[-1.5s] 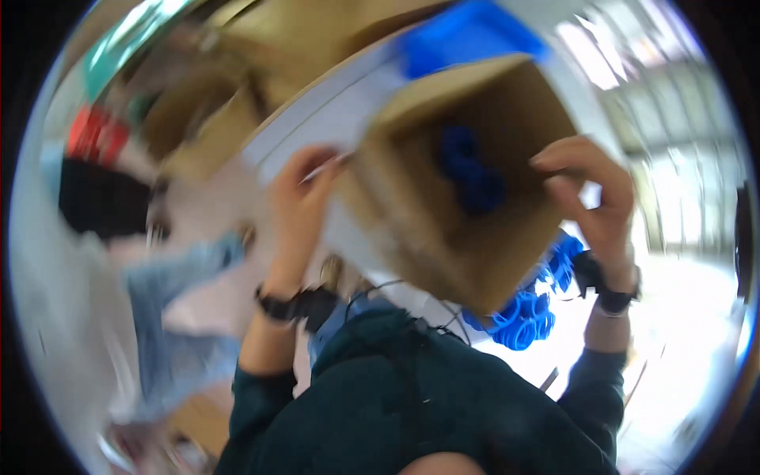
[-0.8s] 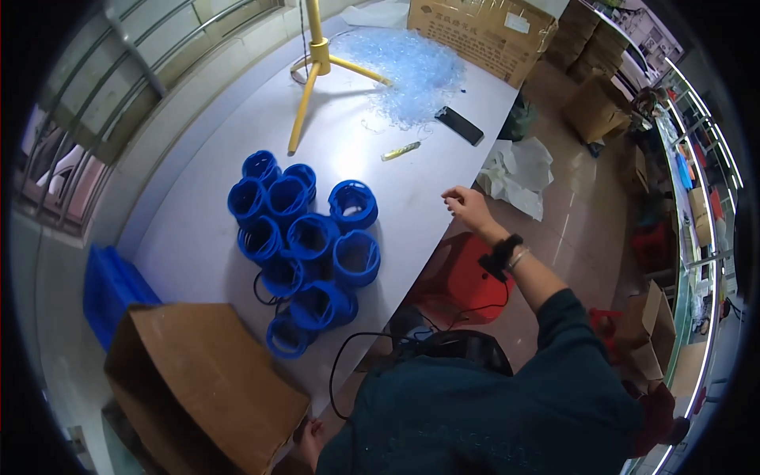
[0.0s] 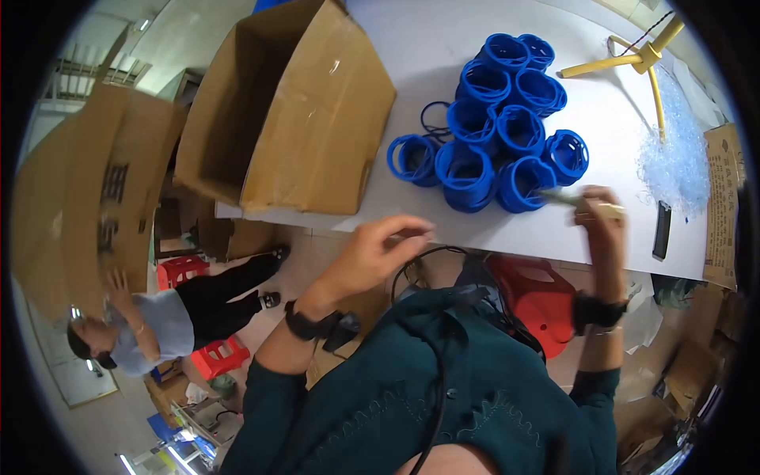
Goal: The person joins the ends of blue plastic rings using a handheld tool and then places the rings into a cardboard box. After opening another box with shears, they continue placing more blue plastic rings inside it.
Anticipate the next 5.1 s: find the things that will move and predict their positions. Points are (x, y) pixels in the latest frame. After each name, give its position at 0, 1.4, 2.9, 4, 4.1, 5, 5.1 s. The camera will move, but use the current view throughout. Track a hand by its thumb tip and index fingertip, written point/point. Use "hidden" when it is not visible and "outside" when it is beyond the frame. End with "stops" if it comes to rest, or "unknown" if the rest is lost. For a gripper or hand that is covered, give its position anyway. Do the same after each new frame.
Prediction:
open brown cardboard box: (289, 113) (298, 129) (287, 125) (278, 136) (281, 133) (276, 107) (273, 110)
yellow utility knife: (582, 204) (314, 193) (419, 98) (344, 58) (369, 79) (400, 69) (389, 69)
left hand: (415, 244)/(425, 233) (268, 190)/(249, 192) (248, 180)/(241, 160) (326, 44)/(316, 42) (326, 42)/(316, 39) (296, 109)/(304, 96) (269, 137)/(277, 119)
right hand: (596, 202)/(591, 190) (317, 215)/(325, 211) (419, 103)/(422, 103) (377, 73)/(378, 66) (386, 84)/(388, 77) (406, 66)/(411, 68) (395, 66)/(400, 68)

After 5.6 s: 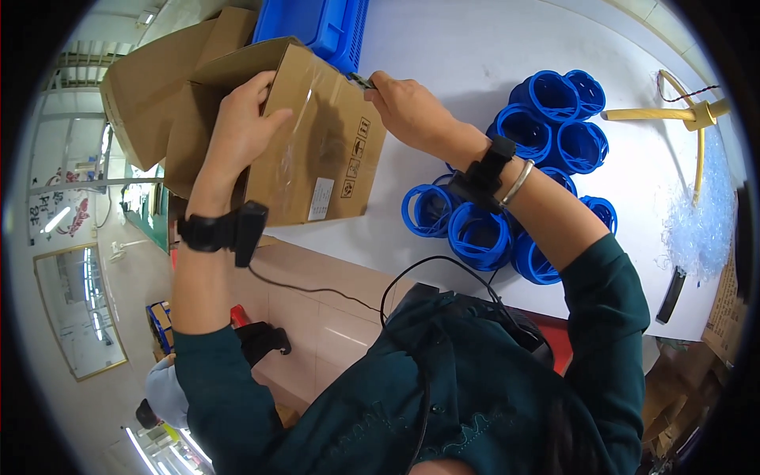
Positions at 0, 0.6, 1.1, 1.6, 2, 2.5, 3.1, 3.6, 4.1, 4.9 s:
open brown cardboard box: (285, 137) (277, 155) (282, 174) (307, 210) (316, 210) (313, 219) (317, 208) (304, 116) (229, 189) (281, 157)
yellow utility knife: (367, 85) (330, 120) (335, 114) (367, 117) (393, 121) (444, 175) (455, 254) (480, 269) (449, 264) (374, 142)
left hand: (289, 115)/(285, 81) (286, 127)/(286, 110) (301, 109)/(294, 98) (300, 94)/(294, 83) (302, 93)/(302, 80) (308, 106)/(306, 85) (345, 102)/(352, 91) (431, 108)/(430, 98) (301, 248)/(314, 239) (281, 147)/(281, 111)
right hand: (370, 92)/(381, 92) (339, 136)/(352, 131) (352, 129)/(355, 122) (360, 114)/(359, 109) (395, 128)/(405, 135) (404, 148)/(418, 165) (442, 247)/(446, 252) (470, 246)/(468, 258) (438, 254)/(438, 264) (376, 148)/(378, 155)

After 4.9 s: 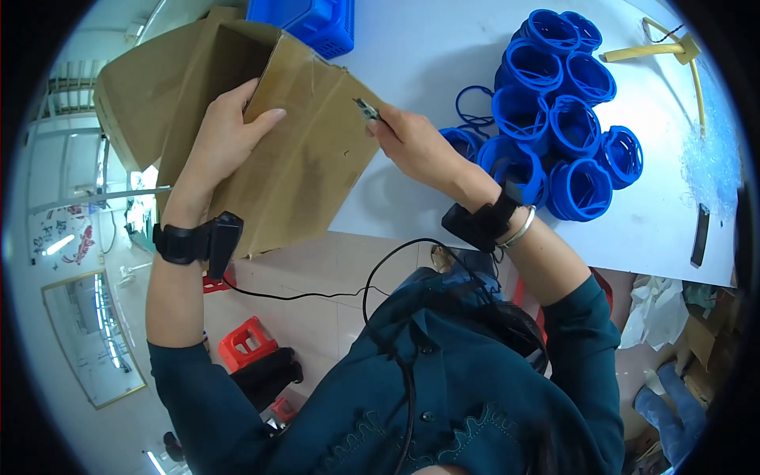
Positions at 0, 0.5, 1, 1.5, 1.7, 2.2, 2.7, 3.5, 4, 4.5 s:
open brown cardboard box: (273, 140) (281, 125) (281, 120) (268, 125) (266, 126) (266, 128) (280, 128) (289, 134) (284, 150) (307, 151)
yellow utility knife: (374, 115) (333, 110) (330, 113) (337, 110) (335, 110) (339, 109) (378, 121) (650, 187) (659, 189) (659, 189)
left hand: (272, 127)/(269, 92) (294, 97)/(285, 94) (294, 88)/(289, 85) (301, 77)/(292, 81) (305, 63)/(288, 87) (313, 63)/(299, 86) (306, 60)/(295, 78) (282, 153)/(301, 142) (336, 225)/(303, 177) (324, 233)/(289, 190)
right hand: (377, 121)/(380, 130) (350, 105)/(361, 97) (356, 107)/(362, 98) (357, 110)/(363, 98) (355, 112)/(364, 102) (365, 116)/(369, 106) (398, 133)/(396, 122) (648, 194)/(653, 191) (685, 168)/(683, 153) (345, 87)/(332, 44)

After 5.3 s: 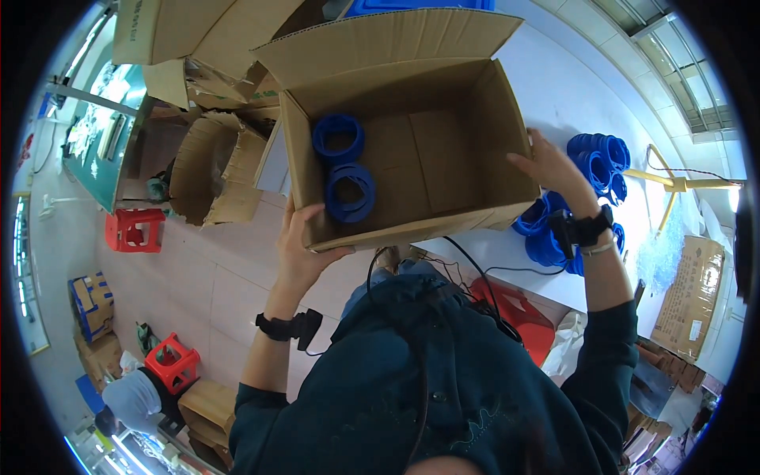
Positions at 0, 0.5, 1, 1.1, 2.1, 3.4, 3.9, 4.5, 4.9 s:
open brown cardboard box: (404, 142) (414, 158) (402, 165) stops
stack of blue plastic rings: (338, 139) (338, 139) (338, 139) (351, 139) (323, 148) (452, 125) (470, 132) stops
left hand: (347, 248)/(321, 209) (336, 257)/(315, 212) (362, 124)/(352, 115) (364, 138)/(346, 129) (355, 163)/(335, 158) (463, 125)/(469, 125) (474, 108)/(481, 127) (470, 108)/(468, 120) (472, 116)/(467, 122)
right hand: (519, 142)/(529, 120) (462, 77)/(462, 51) (389, 132)/(389, 142) (386, 132)/(387, 139) (349, 146)/(347, 153) (468, 126)/(472, 113) (445, 166)/(445, 165) (445, 163)/(442, 160) (458, 167)/(458, 169)

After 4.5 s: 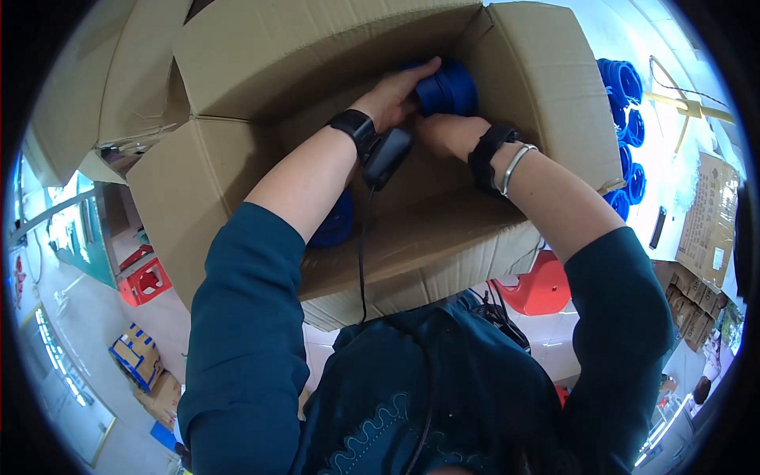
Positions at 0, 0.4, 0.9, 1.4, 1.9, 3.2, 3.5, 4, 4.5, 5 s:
stack of blue plastic rings: (445, 90) (442, 88) (446, 83) (442, 82) (434, 75) (435, 79) (433, 79) (443, 79) (441, 85) (441, 85)
stack of blue plastic rings: (332, 222) (332, 222) (332, 222) (332, 222) (333, 202) (326, 193) stops
left hand: (440, 61)/(441, 72) (445, 68)/(441, 73) (449, 65)/(447, 72) (422, 65)/(418, 74) (337, 206)/(325, 210) (358, 195)/(329, 189) (364, 195)/(328, 190) (368, 196)/(328, 188) (362, 195)/(329, 190) (365, 189)/(352, 189)
right hand: (427, 134)/(422, 127) (444, 134)/(443, 135) (438, 137)/(433, 138) (421, 133)/(416, 129) (413, 128)/(409, 119) (414, 134)/(413, 130) (407, 130)/(405, 127) (384, 106)/(382, 90) (362, 152)/(358, 155) (351, 172)/(351, 174)

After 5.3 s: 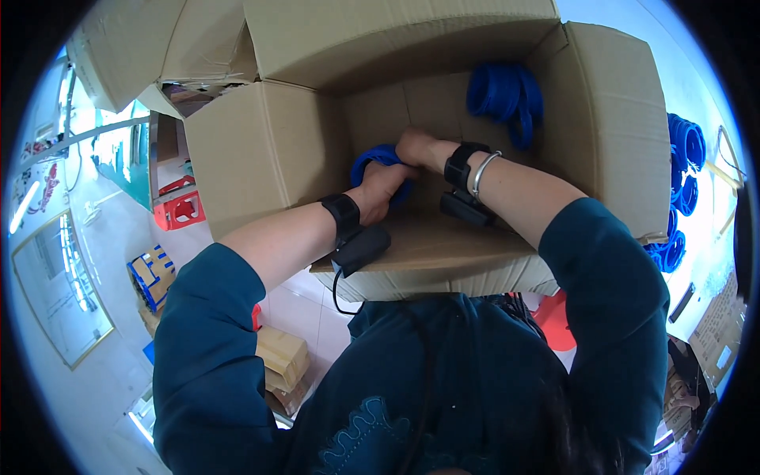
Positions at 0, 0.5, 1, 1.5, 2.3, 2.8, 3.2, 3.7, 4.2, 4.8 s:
stack of blue plastic rings: (381, 172) (388, 144) (424, 214) (478, 188) (495, 174) (511, 175) (518, 175) (522, 177) (521, 175) (518, 190)
left hand: (417, 174)/(408, 169) (404, 188)/(408, 127) (387, 298)/(432, 219) (459, 255)/(491, 197) (503, 181)/(513, 177) (523, 188)/(534, 178) (533, 191)/(540, 177) (535, 192)/(539, 178) (536, 186)/(542, 176) (520, 187)/(511, 173)
right hand: (407, 154)/(406, 156) (447, 147)/(440, 118) (458, 324)/(487, 287) (513, 272)/(534, 250) (520, 203)/(523, 200) (540, 202)/(539, 192) (539, 117)/(538, 121) (530, 92)/(542, 93) (525, 98)/(533, 98) (511, 164)/(505, 162)

